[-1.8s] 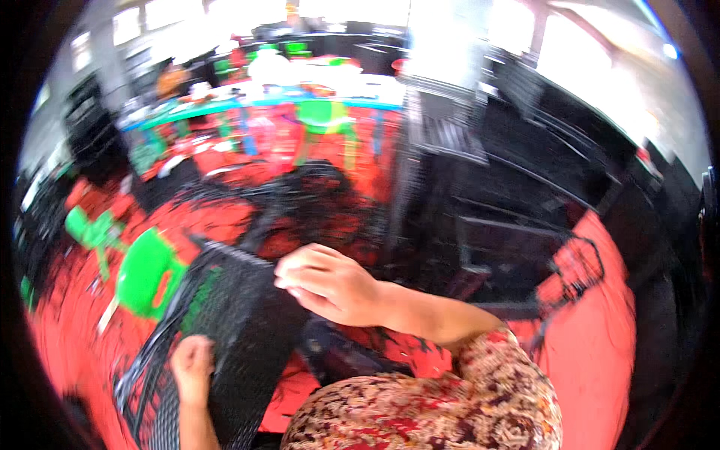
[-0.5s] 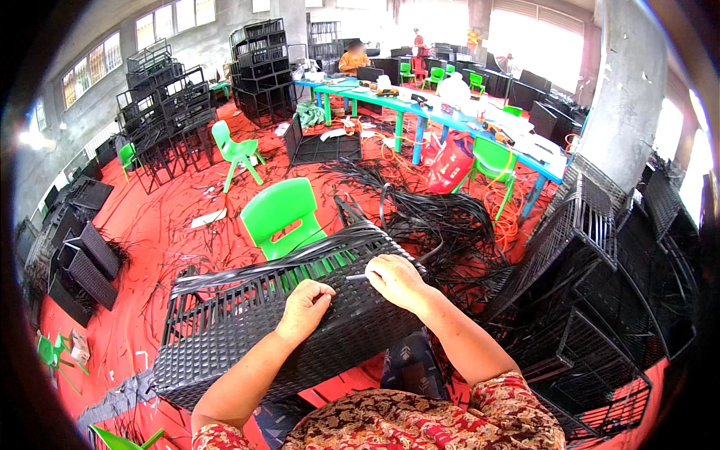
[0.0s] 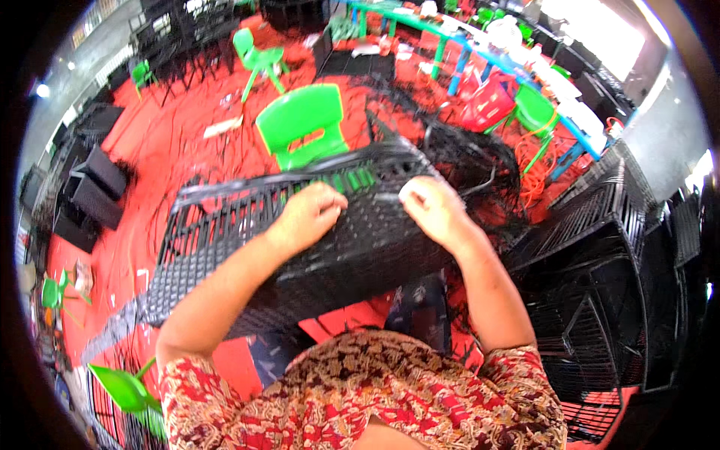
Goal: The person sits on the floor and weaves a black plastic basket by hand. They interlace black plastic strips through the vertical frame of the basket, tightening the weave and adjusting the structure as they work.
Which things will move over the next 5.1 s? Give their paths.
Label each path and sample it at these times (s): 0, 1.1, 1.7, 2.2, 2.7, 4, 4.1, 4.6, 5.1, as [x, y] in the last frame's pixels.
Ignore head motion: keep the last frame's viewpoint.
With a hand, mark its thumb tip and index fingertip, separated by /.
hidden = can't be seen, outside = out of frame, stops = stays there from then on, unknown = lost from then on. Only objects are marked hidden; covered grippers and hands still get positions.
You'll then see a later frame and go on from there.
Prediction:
black woven plastic basket: [304, 247] [338, 222] [341, 220] [340, 221] [340, 221] [321, 235] [322, 238] [319, 238] [304, 239]
black plastic weaving strip: [388, 197] [415, 146] [430, 154] [421, 163] [413, 166] [388, 162] [390, 163] [388, 173] [360, 173]
left hand: [336, 211]/[341, 206] [399, 175]/[403, 170] [401, 180]/[403, 175] [401, 179]/[401, 173] [402, 178]/[404, 173] [377, 179]/[374, 178] [380, 185]/[377, 184] [383, 182]/[380, 175] [353, 178]/[354, 181]
right hand: [405, 199]/[409, 201] [425, 139]/[428, 142] [442, 148]/[445, 153] [431, 156]/[436, 159] [419, 163]/[427, 161] [395, 157]/[398, 153] [398, 164]/[400, 159] [393, 170]/[397, 166] [361, 170]/[366, 172]

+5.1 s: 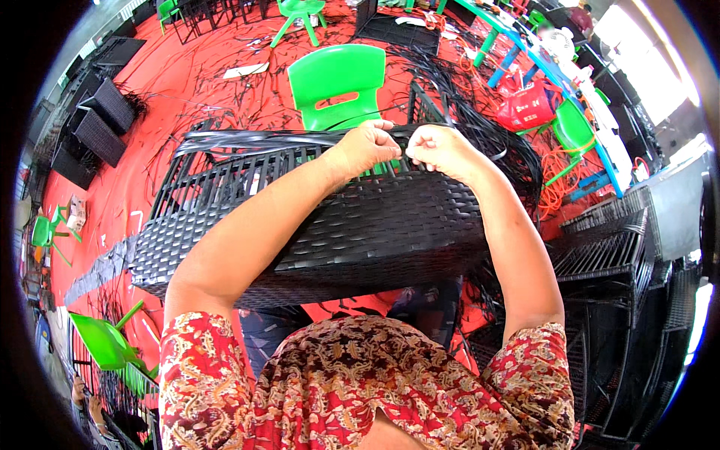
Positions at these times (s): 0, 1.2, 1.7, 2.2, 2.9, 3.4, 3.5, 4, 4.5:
black woven plastic basket: [326, 214] [313, 212] [312, 206] [322, 210] [310, 212] [305, 213] [305, 212] [295, 215] [299, 215]
black plastic weaving strip: [405, 154] [379, 164] [364, 162] [364, 164] [352, 166] [344, 172] [345, 173] [312, 169] [318, 178]
left hand: [396, 158]/[396, 161] [360, 171]/[358, 169] [358, 177]/[361, 168] [358, 170]/[360, 169] [327, 171]/[325, 168] [338, 178]/[338, 174] [340, 177]/[337, 177] [302, 171]/[300, 170] [310, 187]/[310, 183]
right hand: [409, 152]/[413, 155] [387, 158]/[391, 153] [371, 164]/[374, 158] [371, 165]/[372, 158] [356, 163]/[361, 161] [348, 172]/[353, 168] [350, 173]/[355, 171] [317, 167]/[324, 165] [325, 177]/[330, 170]

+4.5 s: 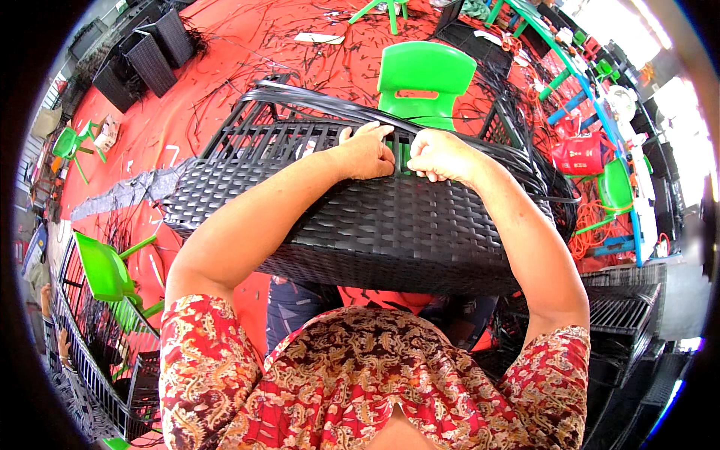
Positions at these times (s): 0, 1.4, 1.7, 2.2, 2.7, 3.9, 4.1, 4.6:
black woven plastic basket: [371, 197] [357, 195] [351, 197] [348, 195] [334, 194] [330, 192] [331, 190] [323, 193]
black plastic weaving strip: [404, 168] [365, 153] [335, 146] [341, 159] [310, 147] [286, 156] [287, 157] [260, 152]
left hand: [390, 173]/[387, 169] [361, 159]/[360, 158] [327, 148]/[327, 150] [334, 164]/[335, 163] [300, 148]/[299, 148] [270, 156]/[275, 151] [278, 164]/[285, 156] [225, 142]/[233, 141]
right hand: [411, 168]/[417, 164] [372, 150]/[377, 150] [343, 145]/[345, 148] [346, 156]/[352, 153] [316, 147]/[320, 145] [289, 153]/[294, 146] [290, 156]/[297, 150] [286, 142]/[289, 142]

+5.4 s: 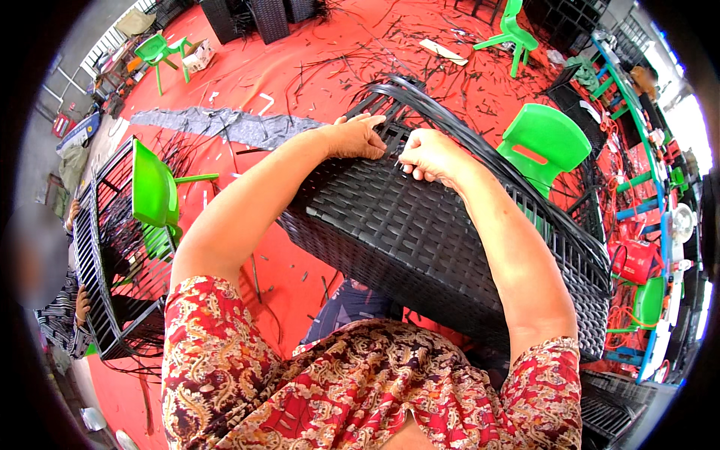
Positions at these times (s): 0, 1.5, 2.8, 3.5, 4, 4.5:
black woven plastic basket: [444, 223] [455, 216] [437, 222] [428, 217] stops
black plastic weaving strip: [394, 159] hidden [344, 127] [337, 139] [336, 140] [327, 135]
left hand: [380, 159]/[380, 155] [343, 151]/[355, 139] [326, 123]/[333, 118] [324, 136]/[323, 138] [324, 134]/[325, 137] [319, 140]/[317, 142]
right hand: [400, 158]/[406, 159] [362, 160]/[364, 159] [354, 126]/[353, 126] [345, 135]/[350, 138] [343, 137]/[346, 141] [333, 141]/[337, 138]

